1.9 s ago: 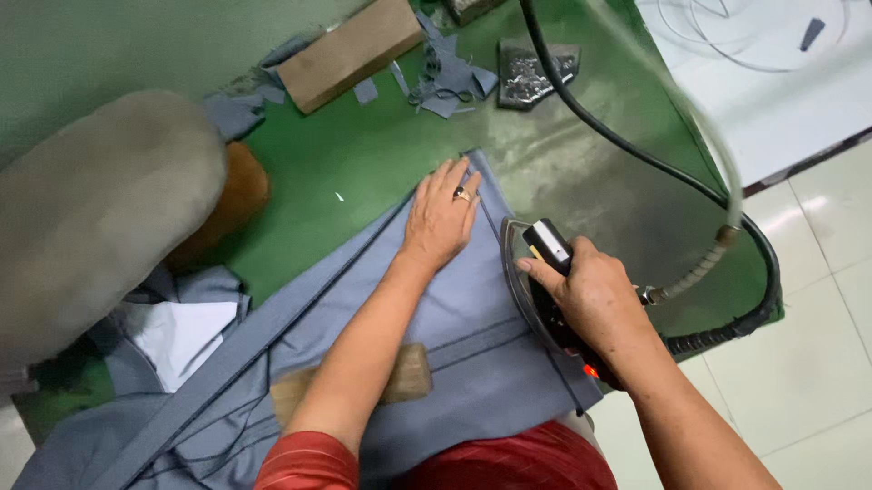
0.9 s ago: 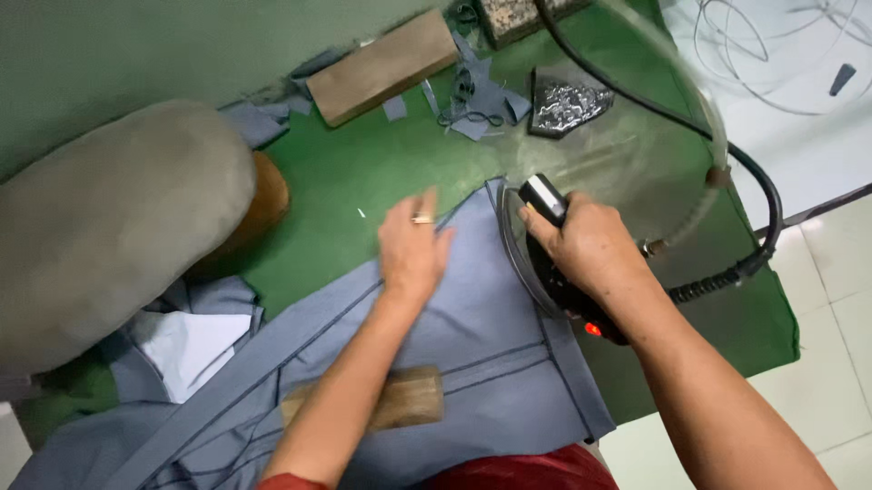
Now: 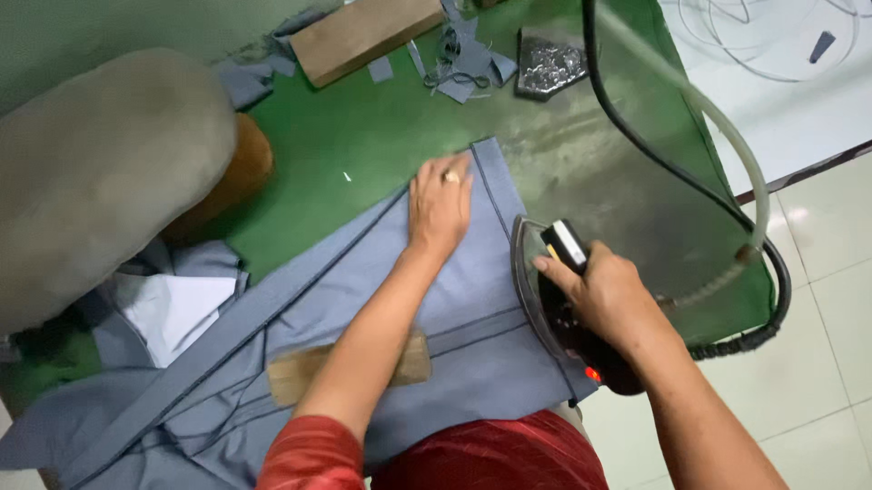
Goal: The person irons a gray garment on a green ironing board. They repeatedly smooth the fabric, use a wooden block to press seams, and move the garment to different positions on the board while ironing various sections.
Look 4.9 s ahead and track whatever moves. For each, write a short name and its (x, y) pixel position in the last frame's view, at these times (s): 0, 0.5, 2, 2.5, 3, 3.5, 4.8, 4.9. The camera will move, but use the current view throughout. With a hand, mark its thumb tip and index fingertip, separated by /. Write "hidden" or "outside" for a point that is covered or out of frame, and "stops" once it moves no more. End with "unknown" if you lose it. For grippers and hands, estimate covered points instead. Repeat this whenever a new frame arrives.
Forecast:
black steam iron: (570, 308) (596, 341) (520, 149) (546, 209) (543, 200) (530, 151) (605, 348) (608, 350)
wooden pressing block: (349, 367) (349, 367) (349, 367) (349, 367) (349, 367) (382, 346) (501, 170) (501, 170)
left hand: (473, 181)/(468, 163) (473, 149)/(466, 151) (589, 339)/(556, 279) (478, 202)/(486, 171) (429, 268)/(442, 209) (402, 375)/(373, 307) (542, 162)/(503, 121) (543, 165)/(509, 121)
right hand: (539, 266)/(576, 274) (567, 305)/(606, 312) (454, 102)/(503, 110) (505, 158)/(542, 175) (501, 152)/(542, 164) (476, 116)/(514, 120) (581, 335)/(620, 342) (579, 333)/(617, 339)

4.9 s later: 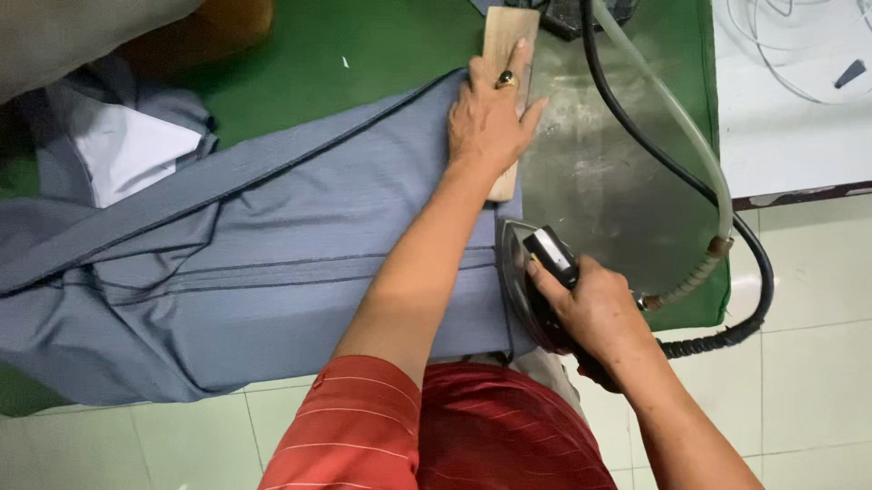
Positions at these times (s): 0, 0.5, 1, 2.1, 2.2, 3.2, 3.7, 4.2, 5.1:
black steam iron: (553, 302) (561, 235) (613, 189) (631, 78) stops
gray-blue garment: (293, 259) (293, 259) (293, 259) (293, 259) (293, 259) (271, 255) (257, 261) (254, 278) (185, 221)
wooden pressing block: (501, 105) (457, 122) (510, 224) (504, 219) (503, 205) (481, 8) (493, 17) stops
left hand: (544, 107)/(523, 48) (492, 113)/(463, 61) (558, 214)/(519, 167) (444, 187)/(434, 146) (404, 168)/(394, 131) (270, 157)/(251, 145) (226, 215)/(226, 207) (136, 263)/(130, 243) outside
right hand: (530, 271)/(565, 292) (529, 199)/(569, 214) (585, 139)/(615, 156) (480, 224)/(527, 173) (480, 209)/(514, 168) (494, 59)/(510, 50) (493, 140)/(498, 131) (492, 208)/(502, 205) (411, 93)/(417, 71)

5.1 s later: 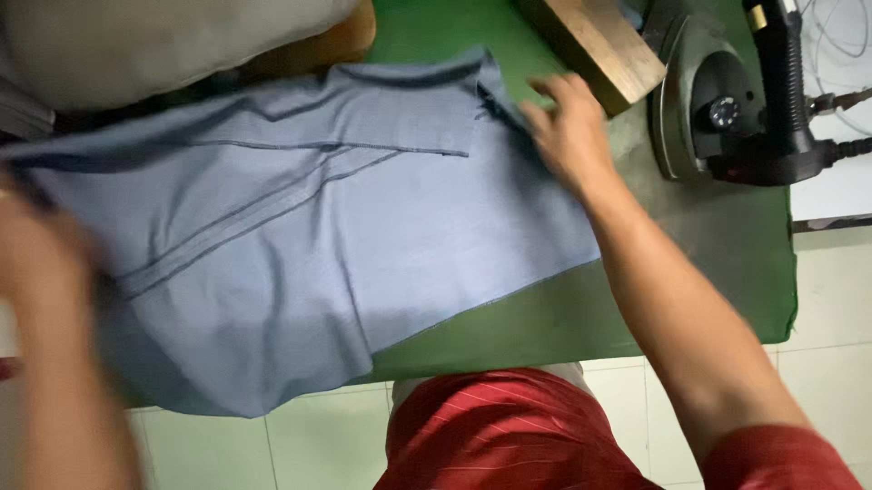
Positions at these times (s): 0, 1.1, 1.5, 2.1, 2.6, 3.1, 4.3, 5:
black steam iron: (733, 101) (733, 101) (733, 101) (733, 101) (733, 101) (733, 101) (742, 113) (632, 302)
gray-blue garment: (307, 225) (319, 216) (324, 217) (318, 224) (318, 211) (318, 190) (305, 211) (305, 211)
left hand: (53, 229)/(2, 164) (520, 238)/(539, 221) (555, 255)/(547, 236) (525, 182)/(518, 155) (447, 75)/(418, 82) (493, 86)/(489, 51) (566, 311)/(566, 281) (569, 316)/(554, 278)
right hand: (526, 110)/(531, 90) (580, 277)/(577, 269) (568, 296)/(569, 269) (562, 314)/(568, 278) (556, 312)/(565, 278) (556, 316)/(565, 282) (741, 53)/(756, 73) (615, 294)/(648, 300)

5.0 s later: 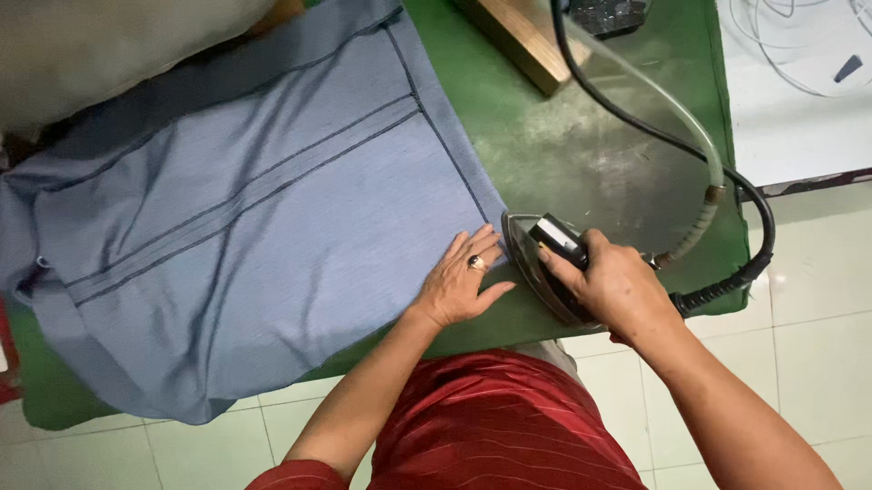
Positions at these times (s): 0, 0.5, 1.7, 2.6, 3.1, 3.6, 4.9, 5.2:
black steam iron: (564, 275) (551, 255) (478, 120) (465, 99) (488, 134) (505, 162) (510, 236) (498, 253)
left hand: (516, 296)/(502, 260) (464, 159)/(452, 115) (405, 65)/(410, 41) (519, 272)/(514, 243) (545, 297)/(526, 259) (543, 302)/(528, 267) (378, 304)/(341, 262) (395, 310)/(364, 269)
right hand: (541, 267)/(580, 272) (527, 248)/(565, 248) (436, 74)/(482, 95) (405, 48)/(456, 66) (433, 94)/(479, 103) (454, 124)/(495, 135) (467, 295)/(486, 259) (459, 321)/(477, 276)

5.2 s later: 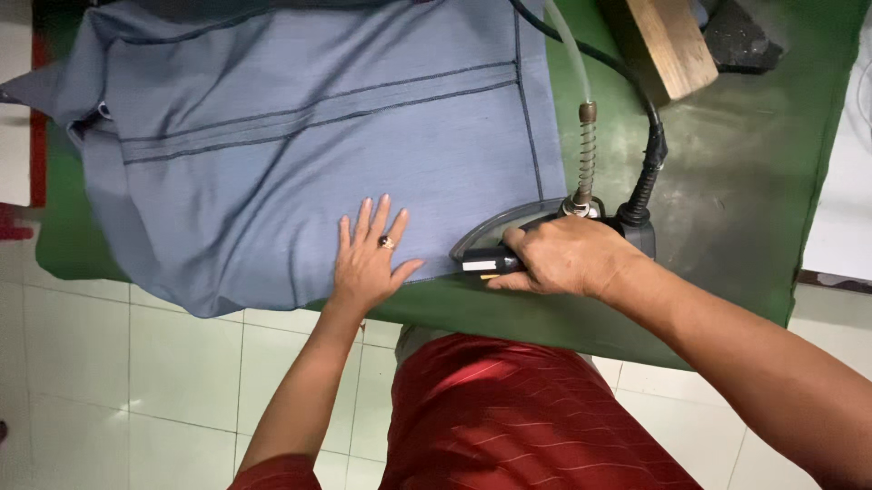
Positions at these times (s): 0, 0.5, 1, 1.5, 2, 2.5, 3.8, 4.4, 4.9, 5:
black steam iron: (552, 245) (578, 268) (620, 301) (629, 286) (596, 178) (579, 97) (605, 233) (618, 260) (620, 267) (628, 280)
wooden pressing block: (661, 33) (661, 33) (661, 33) (661, 33) (661, 33) (661, 33) (645, 16) (542, 81) (541, 77) (539, 97)
left hand: (424, 268)/(406, 219) (422, 254)/(402, 214) (518, 293)/(516, 244) (528, 292)/(522, 241) (497, 191)/(486, 141) (506, 114)/(495, 64) (654, 48)/(717, 18) (588, 53)/outside (586, 41)/outside (584, 68)/(569, 17)
right hand: (497, 297)/(525, 260) (536, 312)/(559, 282) (585, 322)/(621, 315) (612, 256)/(645, 268) (575, 132)/(611, 155) (556, 32)/(588, 70) (576, 205)/(613, 227) (593, 246)/(629, 265) (594, 251)/(630, 263) (604, 267)/(639, 274)

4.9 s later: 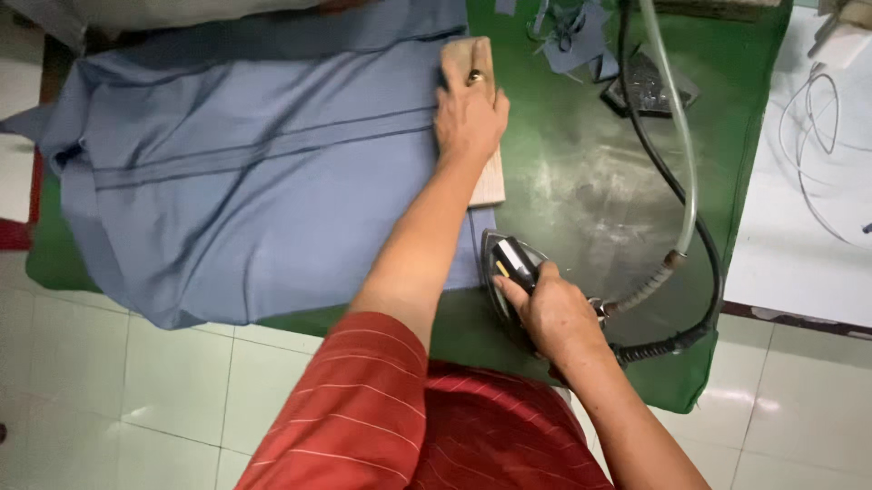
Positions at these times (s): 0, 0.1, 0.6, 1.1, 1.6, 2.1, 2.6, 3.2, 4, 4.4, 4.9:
black steam iron: (531, 299) (539, 312) (571, 344) (595, 319) (671, 158) stops
gray-blue garment: (270, 166) (270, 166) (270, 166) (270, 166) (270, 166) (270, 166) (270, 166) (270, 166) (275, 176) (277, 185) (264, 233)
wooden pressing block: (473, 122) (472, 140) (482, 222) (486, 246) (488, 248) (495, 247) (504, 207) (484, 107) (550, 69) stops
left hand: (501, 95)/(480, 47) (501, 118)/(485, 75) (509, 210)/(490, 167) (521, 222)/(491, 179) (522, 222)/(491, 177) (504, 219)/(481, 179) (431, 284)/(425, 245) (434, 291)/(420, 246) (218, 328)/(223, 297) (212, 357)/(228, 331) (229, 269)/(228, 252)
right hand: (498, 283)/(539, 296) (506, 299)/(547, 306) (544, 324)/(580, 334) (602, 300)/(612, 319) (716, 105)/(711, 148) (544, 205)/(555, 192) (469, 222)/(485, 186) (453, 126)/(469, 84) (479, 277)/(487, 282) (495, 342)/(492, 310) (475, 317)/(482, 306)

